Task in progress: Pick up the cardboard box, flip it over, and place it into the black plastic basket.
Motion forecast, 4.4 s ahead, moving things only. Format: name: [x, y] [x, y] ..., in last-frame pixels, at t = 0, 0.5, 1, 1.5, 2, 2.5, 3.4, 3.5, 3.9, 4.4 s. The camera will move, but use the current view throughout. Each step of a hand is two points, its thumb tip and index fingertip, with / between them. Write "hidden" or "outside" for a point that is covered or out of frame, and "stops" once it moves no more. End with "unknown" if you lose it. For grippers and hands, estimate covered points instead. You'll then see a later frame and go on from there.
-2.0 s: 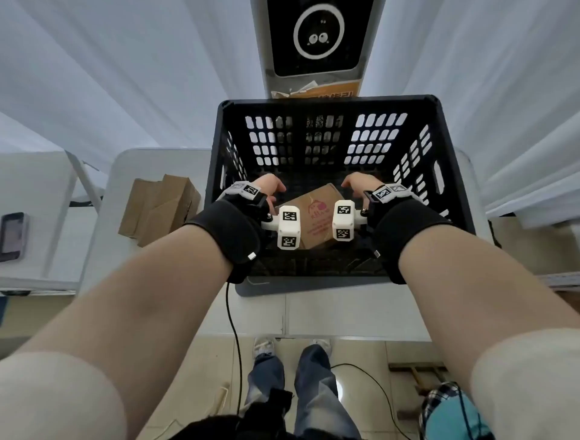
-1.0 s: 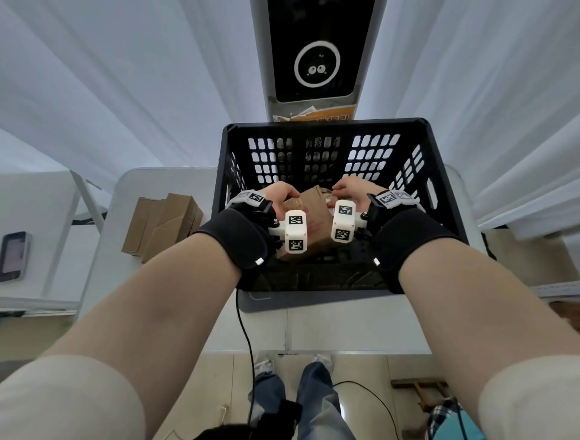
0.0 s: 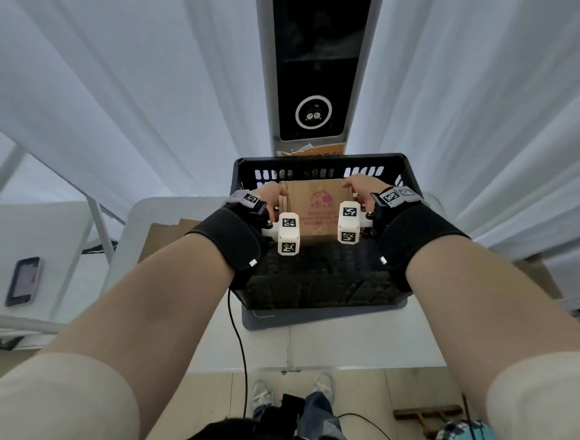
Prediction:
wide cardboard box with pink print and blue-white label: [317, 210] [322, 157] [323, 138] [320, 113] [324, 110] [331, 104] [383, 153] [381, 167] [374, 207] [368, 218]
left hand: [288, 198]/[282, 205] [272, 126]/[286, 132] [260, 99]/[272, 114] [258, 94]/[264, 103] [260, 105]/[273, 100] [257, 105]/[274, 103] [337, 186]/[352, 172] [344, 195]/[352, 179] [366, 190]/[348, 196] [362, 199]/[348, 214]
right hand: [341, 185]/[345, 188] [375, 105]/[364, 136] [373, 132]/[371, 129] [381, 126]/[374, 111] [392, 62]/[370, 110] [404, 139]/[392, 102] [412, 172]/[408, 165] [410, 185]/[405, 178] [405, 197]/[402, 201] [396, 213]/[392, 212]

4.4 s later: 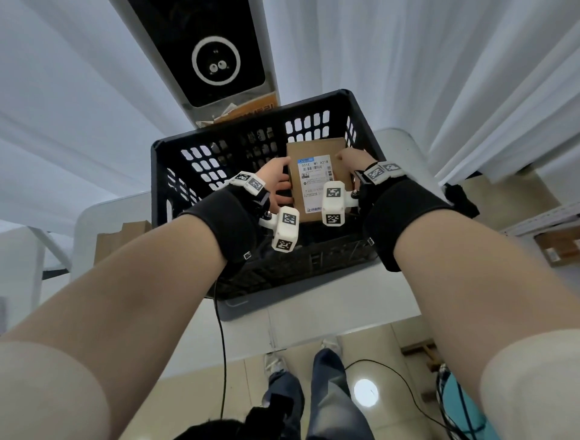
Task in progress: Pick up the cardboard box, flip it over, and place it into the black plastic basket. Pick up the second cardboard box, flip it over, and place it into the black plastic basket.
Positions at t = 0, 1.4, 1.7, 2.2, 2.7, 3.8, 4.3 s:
long cardboard box with red logos and white label: [136, 230] [136, 230] [136, 230] [136, 230] [136, 230] [119, 271] [48, 224]
left hand: [297, 160]/[293, 180] [296, 161]/[300, 182] [275, 154]/[286, 168] [128, 168]/[143, 173] [38, 244]/[54, 248] [78, 253]/[102, 263] outside/[18, 222]
right hand: [345, 166]/[343, 165] [334, 161]/[334, 163] [309, 149]/[306, 151] [161, 154]/[158, 160] [65, 225]/[74, 227] [106, 249]/[128, 248] [13, 200]/[48, 195]

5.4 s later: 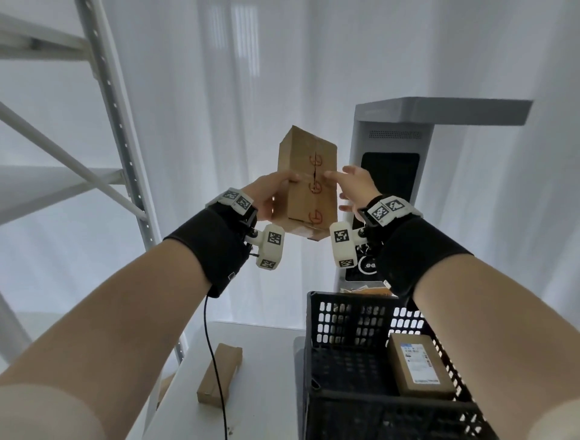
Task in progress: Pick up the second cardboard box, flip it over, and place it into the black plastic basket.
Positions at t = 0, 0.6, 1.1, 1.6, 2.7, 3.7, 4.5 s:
long cardboard box with red logos and white label: [306, 183] [327, 207] [330, 210] [332, 213] [336, 203] [348, 258] [376, 339]
left hand: [300, 182]/[303, 187] [321, 199]/[303, 192] [334, 195]/[331, 199] [344, 211]/[329, 210] [324, 234]/[312, 201] [336, 240]/[341, 246] [367, 320]/[368, 333]
right hand: [322, 173]/[339, 171] [336, 190]/[345, 200] [338, 200]/[346, 190] [350, 190]/[345, 192] [365, 209]/[361, 210] [363, 237]/[358, 242] [382, 326]/[377, 332]

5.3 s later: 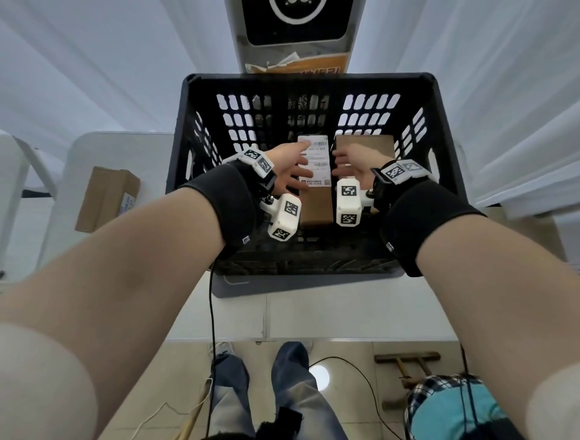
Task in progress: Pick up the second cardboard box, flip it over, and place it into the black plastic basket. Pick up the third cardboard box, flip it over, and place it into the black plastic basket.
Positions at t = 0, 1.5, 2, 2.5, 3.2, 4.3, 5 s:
long cardboard box with red logos and white label: [314, 180] [305, 187] stops
small narrow taped cardboard box: [108, 200] [108, 200] [108, 200] [107, 204] [62, 116] hidden hidden
left hand: [311, 143]/[307, 167] outside/[1, 155] outside/[31, 196] [44, 195]/[68, 209] outside/[14, 138] unknown
right hand: [334, 155]/[331, 160] [43, 158]/[49, 162] [70, 194]/[86, 198] [76, 205]/[92, 210] outside unknown

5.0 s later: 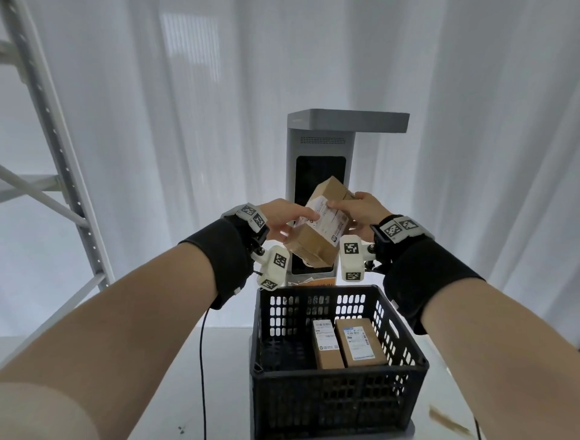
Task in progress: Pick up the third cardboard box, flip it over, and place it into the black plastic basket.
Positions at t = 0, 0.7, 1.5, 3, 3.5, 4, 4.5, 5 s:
small narrow taped cardboard box: [320, 222] [305, 213] [291, 268] [298, 324] [295, 337] [299, 343] [301, 345] [306, 343]
left hand: [318, 221]/[312, 221] [302, 219]/[295, 211] [290, 278]/[287, 267] [290, 306]/[291, 318] [290, 313]/[289, 333] [291, 318]/[290, 341] [295, 320]/[292, 341] [301, 321]/[299, 340]
right hand: [326, 206]/[342, 202] [287, 204]/[308, 212] [271, 266]/[290, 271] [291, 320]/[300, 329] [298, 314]/[302, 326] [300, 317]/[300, 333] [312, 313]/[308, 321] [336, 320]/[334, 320]

